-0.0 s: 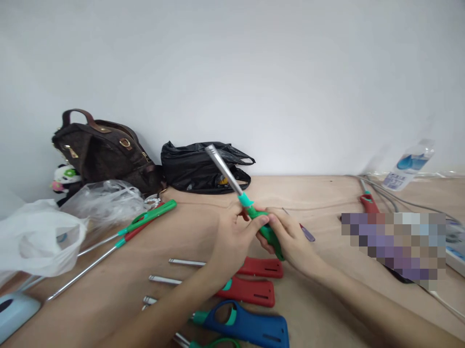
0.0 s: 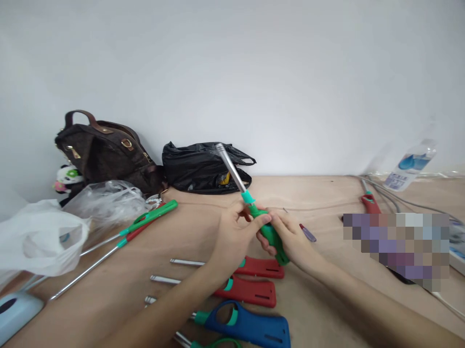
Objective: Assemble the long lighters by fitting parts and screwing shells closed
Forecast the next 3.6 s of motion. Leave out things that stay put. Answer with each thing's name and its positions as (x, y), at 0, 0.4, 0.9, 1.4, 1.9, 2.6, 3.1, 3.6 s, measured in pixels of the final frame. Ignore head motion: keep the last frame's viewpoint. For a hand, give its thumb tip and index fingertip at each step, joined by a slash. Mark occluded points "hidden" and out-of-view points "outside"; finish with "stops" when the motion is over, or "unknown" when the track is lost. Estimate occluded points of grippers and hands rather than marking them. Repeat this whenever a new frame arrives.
green long lighter: (259, 216) (266, 218) (260, 222) (278, 211) (259, 221) (262, 222) (259, 227) (256, 228)
left hand: (271, 215)/(262, 217) (259, 211)/(266, 220) (267, 212)/(260, 232) (286, 209)/(283, 227) (270, 217)/(262, 237) (247, 224)/(241, 226) (245, 231)/(238, 243) (249, 230)/(249, 237)
right hand: (265, 212)/(259, 231) (265, 210)/(262, 232) (261, 212)/(257, 236) (282, 193)/(277, 216) (260, 202)/(269, 226) (258, 202)/(264, 213) (253, 207)/(261, 217) (253, 208)/(259, 219)

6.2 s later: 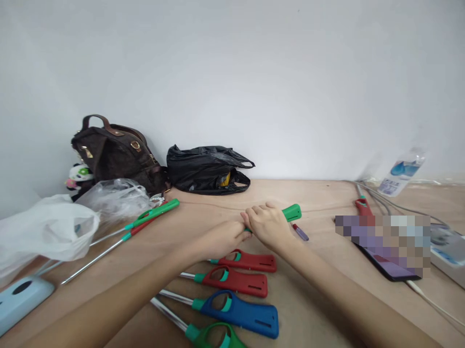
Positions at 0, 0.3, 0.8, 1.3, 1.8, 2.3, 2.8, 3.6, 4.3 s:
green long lighter: (249, 227) (240, 222) (243, 230) (241, 233) (231, 232) (230, 236) (230, 230) stops
left hand: (250, 232)/(248, 239) (230, 225)/(231, 226) (247, 236)/(253, 222) (250, 239)/(251, 235) (236, 238)/(249, 233) (237, 242)/(250, 239) (241, 231)/(249, 230) (246, 239)/(249, 234) (247, 237)/(252, 232)
right hand: (242, 214)/(249, 220) (256, 215)/(259, 213) (263, 237)/(269, 240) (265, 242)/(269, 242) (296, 228)/(292, 234) (318, 252)/(318, 262) (297, 244)/(295, 248) (266, 229)/(267, 232) (304, 235)/(308, 236)

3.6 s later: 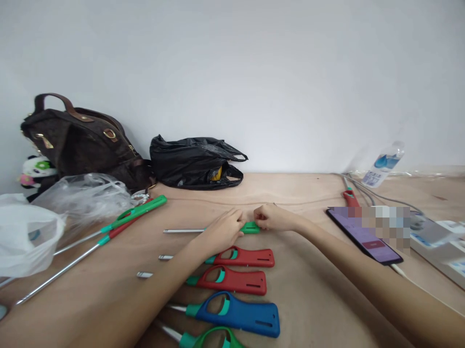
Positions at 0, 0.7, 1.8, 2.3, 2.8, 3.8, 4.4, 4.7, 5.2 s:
small purple-handled screwdriver: (293, 220) (291, 220) (264, 201) (263, 201) (259, 203) (259, 207) stops
right hand: (262, 224)/(263, 227) (299, 228)/(302, 229) (268, 190)/(267, 190) (267, 191)/(265, 191) (257, 198)/(253, 197) (251, 200)/(263, 197) (254, 198)/(258, 196) (256, 196)/(262, 196) (258, 201)/(260, 200)

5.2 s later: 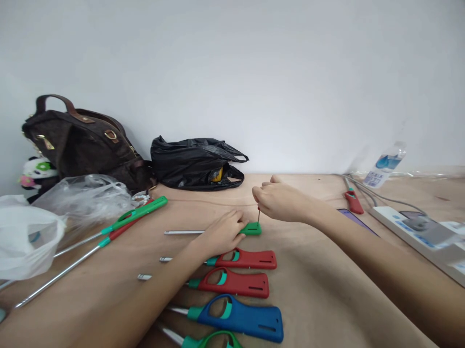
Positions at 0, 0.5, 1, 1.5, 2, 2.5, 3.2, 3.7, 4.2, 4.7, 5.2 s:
right hand: (259, 202)/(262, 201) (261, 201)/(266, 200) (260, 200)/(270, 206) (255, 202)/(266, 205) (255, 205)/(264, 202) (253, 207)/(267, 204) (261, 199)/(258, 201) (264, 203)/(270, 204) (253, 208)/(256, 205) (256, 204)/(252, 211) (255, 201)/(258, 205)

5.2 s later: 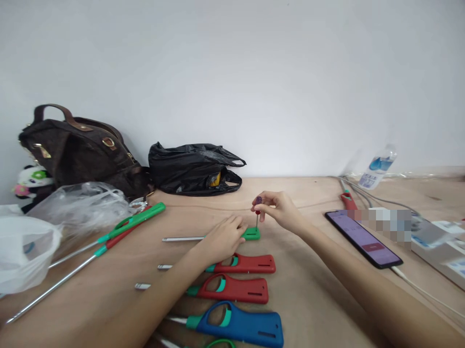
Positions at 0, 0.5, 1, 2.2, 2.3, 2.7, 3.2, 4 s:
green long lighter: (221, 236) (221, 237) (221, 237) (237, 226) stops
small purple-handled screwdriver: (258, 211) (284, 215) (287, 224) (287, 221) (287, 221) (287, 223) (287, 224) (286, 210)
left hand: (243, 240)/(247, 233) (243, 238)/(246, 234) (245, 239)/(250, 229) (246, 329)/(256, 251) (240, 309)/(247, 244) (212, 253)/(220, 234) (195, 238)/(204, 227) (259, 236)/(270, 230)
right hand: (253, 206)/(256, 209) (269, 193)/(271, 199) (279, 210)/(281, 207) (263, 232)/(252, 228) (264, 230)/(255, 224) (280, 217)/(271, 214) (282, 215)/(278, 211) (290, 202)/(291, 200)

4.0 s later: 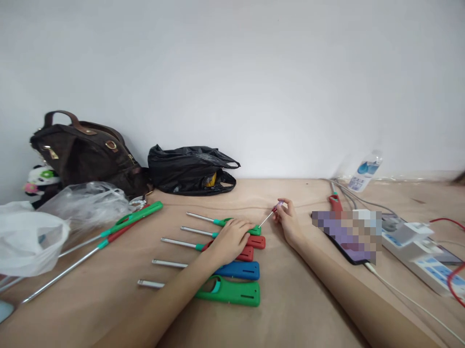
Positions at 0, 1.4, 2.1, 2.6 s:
small purple-handled screwdriver: (273, 211) (261, 212) (281, 211) (270, 253)
blue long lighter: (217, 269) (217, 269) (213, 266) (214, 257)
green long lighter: (209, 288) (209, 288) (209, 289) (211, 275)
left hand: (247, 234)/(258, 228) (247, 233)/(257, 228) (256, 296)/(260, 247) (250, 291)/(258, 253)
right hand: (277, 203)/(279, 202) (262, 208)/(256, 205) (285, 200)/(283, 192) (270, 245)/(265, 241)

